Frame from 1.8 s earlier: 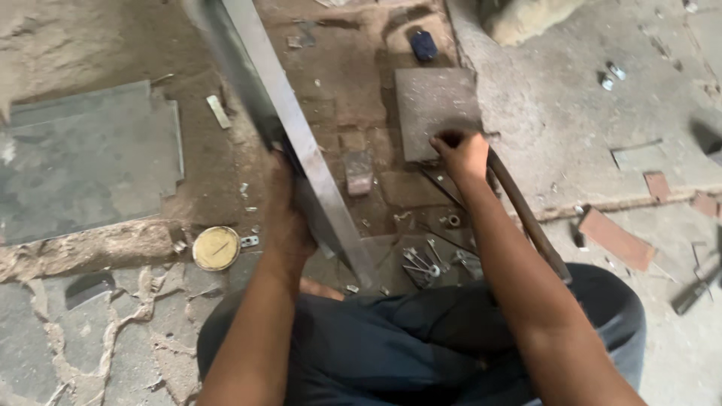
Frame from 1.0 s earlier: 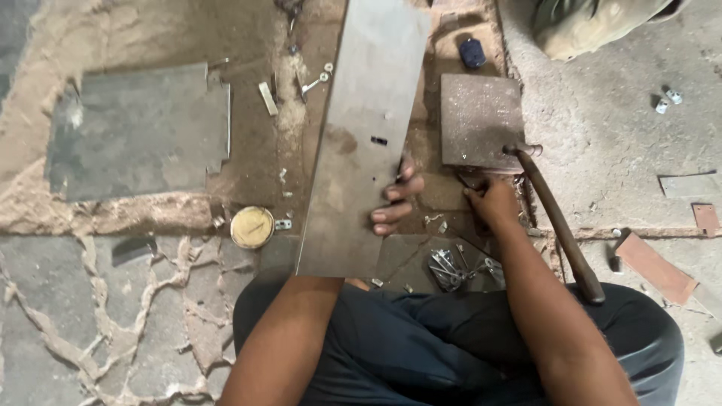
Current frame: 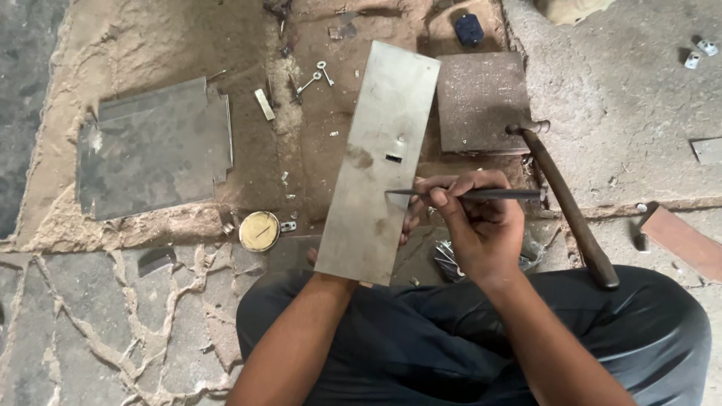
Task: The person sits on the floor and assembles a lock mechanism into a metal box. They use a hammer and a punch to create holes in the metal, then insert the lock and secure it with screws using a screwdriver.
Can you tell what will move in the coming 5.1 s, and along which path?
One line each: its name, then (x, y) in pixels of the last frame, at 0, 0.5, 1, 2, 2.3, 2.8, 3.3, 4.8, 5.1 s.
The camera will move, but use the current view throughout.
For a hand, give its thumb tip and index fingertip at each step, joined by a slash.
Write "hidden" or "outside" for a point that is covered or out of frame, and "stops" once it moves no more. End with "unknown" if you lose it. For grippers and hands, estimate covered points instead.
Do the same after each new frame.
folded metal panel with keyhole slot: (378, 164) (372, 172) (357, 184) (363, 172) (354, 171) (317, 160) (341, 150) (357, 129) (376, 121)
thin steel punch: (463, 193) (443, 214) (413, 204) (416, 290) (505, 198) (418, 237) stops
left hand: (370, 187)/(402, 205) (371, 189)/(407, 205) (364, 190)/(406, 203) (352, 180)/(401, 184) (352, 183)/(401, 186) (324, 177)/(369, 180) (326, 166)/(331, 159) (353, 186)/(343, 173) (364, 186)/(347, 173)
right hand: (439, 199)/(454, 191) (425, 213)/(436, 206) (408, 198)/(409, 210) (391, 239)/(396, 252) (485, 207)/(494, 198) (453, 160)/(462, 155) (467, 138)/(472, 137) (371, 194)/(374, 187) (382, 189)/(386, 183)

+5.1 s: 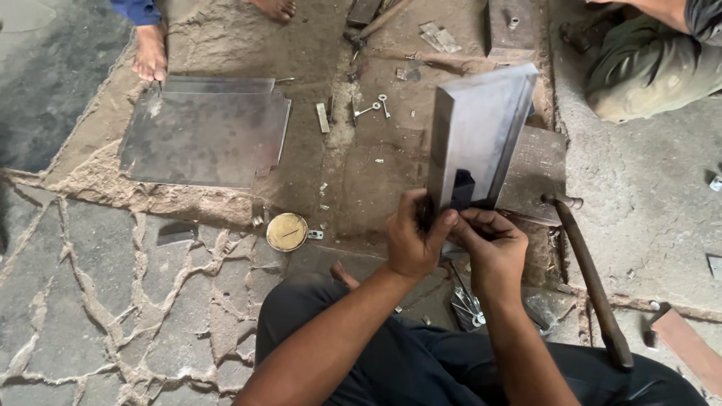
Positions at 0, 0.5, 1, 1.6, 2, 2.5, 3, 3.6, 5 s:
folded metal panel with keyhole slot: (476, 158) (479, 155) (457, 143) (532, 202) (509, 195) (479, 196) (482, 192) (478, 201) (476, 200)
wooden-handled hammer: (589, 276) (589, 276) (589, 276) (589, 276) (589, 276) (589, 276) (589, 276) (614, 318) (486, 276)
left hand: (453, 210)/(432, 195) (455, 211)/(431, 195) (436, 194)/(424, 190) (485, 239)/(471, 206) (470, 248)/(458, 154) (438, 232)/(447, 162) (437, 224)/(451, 161) (434, 228)/(449, 166) (441, 231)/(448, 166)
right hand: (457, 219)/(459, 215) (458, 222)/(462, 216) (442, 226)/(451, 211) (539, 211)/(531, 207) (556, 224)/(550, 220) (516, 221)/(508, 203) (508, 228)/(499, 221) (584, 403)/(615, 358) (496, 326)/(504, 290)

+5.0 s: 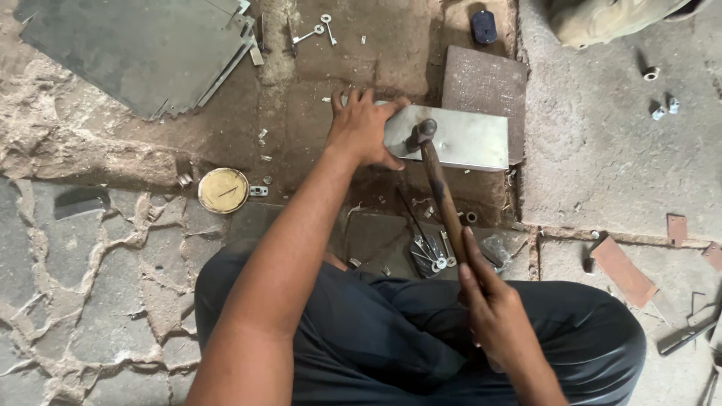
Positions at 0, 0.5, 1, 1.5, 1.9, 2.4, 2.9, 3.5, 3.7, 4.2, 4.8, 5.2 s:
folded metal panel with keyhole slot: (434, 136) (436, 130) (436, 135) (431, 131) (433, 132) (429, 140) (426, 133) (433, 135) (429, 136) (430, 132) (440, 128) (471, 138)
wooden-handled hammer: (449, 220) (481, 192) (456, 217) (472, 206) (462, 209) (458, 206) (489, 179) (491, 204) (464, 201) (481, 183) (504, 181) (571, 200)
left hand: (398, 172)/(404, 98) (396, 170)/(407, 97) (396, 171)/(408, 97) (393, 170)/(404, 98) (393, 171)/(404, 99) (392, 172)/(403, 99) (390, 170)/(403, 99) (390, 171)/(402, 100) (388, 171)/(402, 100) (389, 169)/(403, 98) (387, 164)/(399, 91) (425, 153)/(453, 89)
right hand: (460, 270)/(467, 232) (478, 260)/(488, 213) (476, 261)/(486, 223) (482, 257)/(482, 228) (470, 254)/(482, 223) (475, 253)/(476, 216) (498, 263)/(505, 217) (477, 272)/(504, 225) (471, 265)/(479, 228) (478, 254)/(495, 209) (515, 235)/(519, 212) (549, 210)/(569, 198)

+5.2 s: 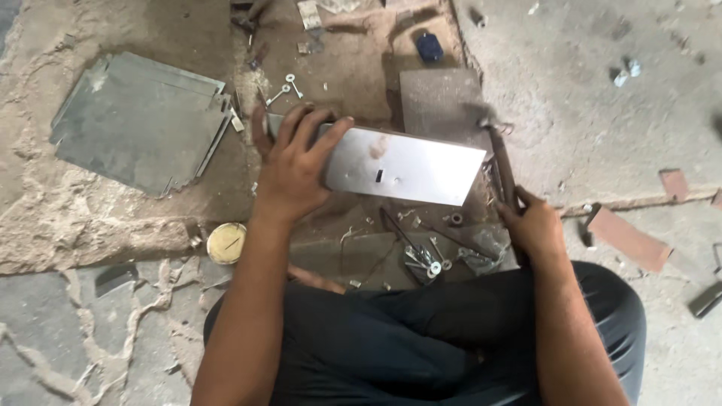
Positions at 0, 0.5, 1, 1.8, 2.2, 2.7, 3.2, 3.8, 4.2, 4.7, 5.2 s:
folded metal panel with keyhole slot: (384, 161) (378, 174) (241, 141) (297, 153) (301, 155) (355, 155) (404, 163) (422, 186) (411, 174) (421, 176) (408, 187)
wooden-handled hammer: (508, 186) (478, 202) stops
small silver keys on a ring: hidden hidden hidden (417, 250) (451, 206) (405, 214) (403, 216) (405, 250) (390, 223) (409, 236) (416, 239)
left hand: (352, 184)/(348, 127) (343, 176)/(326, 125) (228, 153)/(242, 131) (291, 158)/(287, 161) (289, 157)/(289, 164) (350, 208)/(323, 178) (366, 217)/(359, 179) (377, 219)/(375, 192) (372, 216)/(367, 191) (383, 224)/(375, 188) (400, 253)/(389, 210)
right hand: (499, 199)/(516, 182) (428, 214)/(414, 198) (421, 217)/(432, 215) (419, 258)/(427, 253) (447, 207)/(447, 203) (422, 220)/(407, 210) (404, 226)/(399, 209) (409, 234)/(395, 244) (401, 231)/(399, 248) (415, 219)/(403, 238) (381, 241)/(419, 193)

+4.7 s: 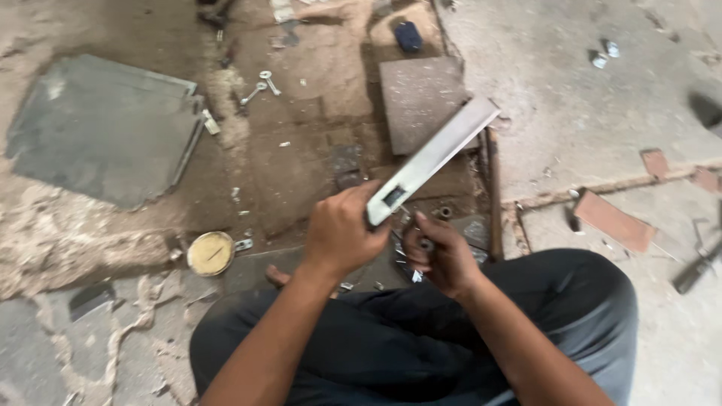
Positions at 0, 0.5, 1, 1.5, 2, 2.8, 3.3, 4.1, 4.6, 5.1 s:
folded metal panel with keyhole slot: (426, 167) (442, 178) outside (631, 326) hidden hidden hidden hidden hidden (625, 352)
thin steel punch: (390, 234) (390, 234) (390, 234) (390, 234) (390, 234) (390, 234) (428, 155) (411, 160) (420, 156) (420, 156)
small silver keys on a ring: (415, 231) (413, 235) outside (619, 348) hidden hidden hidden hidden hidden hidden
black lock with a bunch of silver keys: (408, 265) (408, 265) (408, 265) (408, 265) (408, 265) (408, 265) (408, 265) (408, 265) (385, 257) (387, 236)
left hand: (386, 220)/(377, 181) (405, 250)/(392, 205) (370, 227)/(372, 186) (315, 152)/(315, 137) (307, 175)/(297, 162) (322, 172)/(313, 160) (335, 176)/(324, 165) (340, 183)/(329, 173) (346, 186)/(334, 173) (346, 185)/(331, 170)
right hand: (421, 212)/(410, 233) (384, 238)/(426, 183) outside (582, 346)/(624, 329) (437, 196)/(441, 182) (387, 226)/(388, 220) (446, 165)/(441, 169) (477, 144)/(471, 139) (378, 270)/(403, 234) (384, 258)/(398, 228)

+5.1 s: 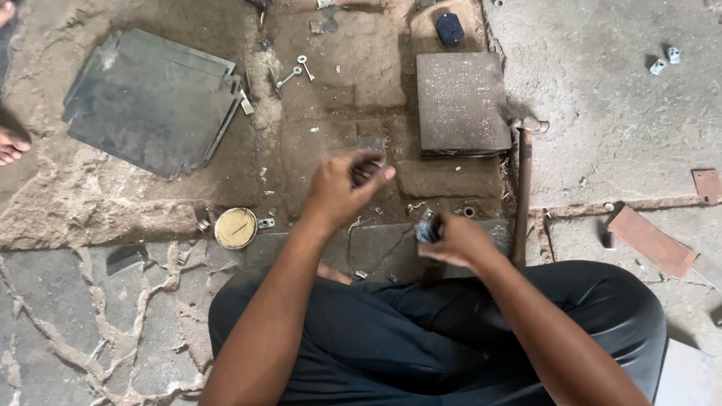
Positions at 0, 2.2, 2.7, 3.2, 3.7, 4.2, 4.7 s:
black lock with a bunch of silver keys: (429, 231) (415, 261) stops
narrow steel channel: hidden outside outside (553, 330) (268, 261) (226, 183) (237, 190)
right hand: (424, 254)/(441, 225) outside unknown

